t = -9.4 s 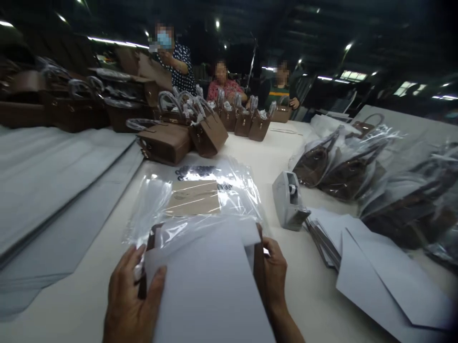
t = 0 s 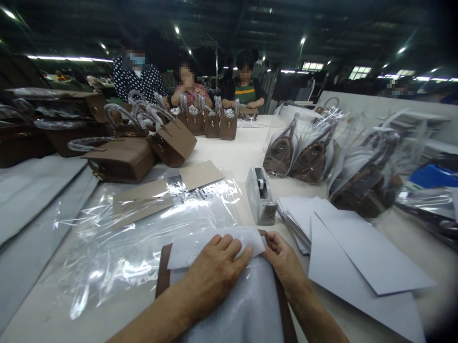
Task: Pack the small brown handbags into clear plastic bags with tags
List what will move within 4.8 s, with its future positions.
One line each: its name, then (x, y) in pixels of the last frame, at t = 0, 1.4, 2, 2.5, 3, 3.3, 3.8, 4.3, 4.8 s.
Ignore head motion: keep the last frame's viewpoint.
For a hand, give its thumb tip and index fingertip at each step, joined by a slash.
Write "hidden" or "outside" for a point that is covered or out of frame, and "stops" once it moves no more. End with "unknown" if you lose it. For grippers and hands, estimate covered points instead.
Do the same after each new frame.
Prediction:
brown handbag wrapped in white foam: (223, 291) (215, 290) (220, 298) (219, 310) (215, 311) (216, 312) (219, 317) (198, 333) (194, 325)
left hand: (240, 266)/(253, 252) (249, 294)/(253, 267) (245, 299)/(246, 278) (243, 298)/(242, 278) (243, 295)/(247, 275) (243, 296)/(247, 270) (253, 314)/(250, 291) (164, 295)/(157, 278) (166, 273)/(166, 255)

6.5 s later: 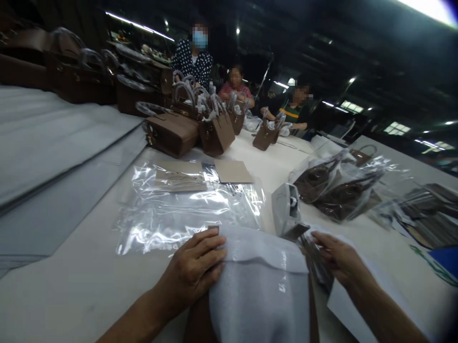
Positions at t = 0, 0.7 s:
brown handbag wrapped in white foam: (254, 291) (244, 287)
left hand: (219, 263)/(228, 254) (224, 265)/(225, 264)
right hand: (308, 231)/(312, 241) (233, 246)/(239, 267)

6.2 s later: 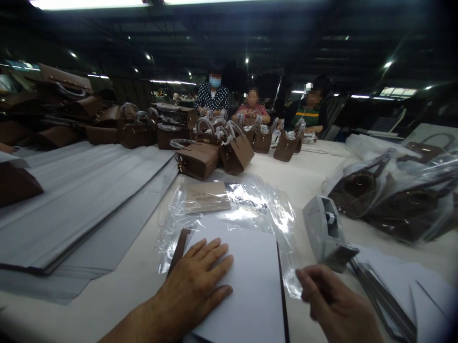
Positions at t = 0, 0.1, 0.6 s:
tan cardboard tag: (208, 197) (208, 197) (219, 204)
right hand: (289, 276)/(291, 278) (274, 249)/(277, 223) (285, 256)/(275, 242)

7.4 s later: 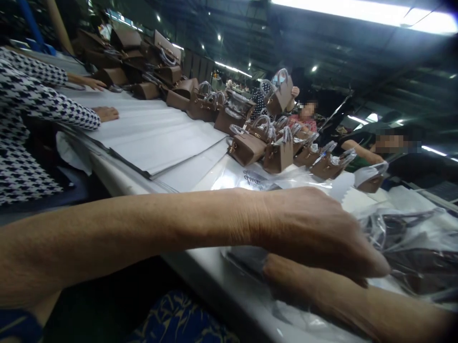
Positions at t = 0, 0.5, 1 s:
brown handbag wrapped in white foam: (293, 286) (300, 267) (308, 247)
clear plastic bag with printed logo: (301, 281) (310, 266) (320, 249)

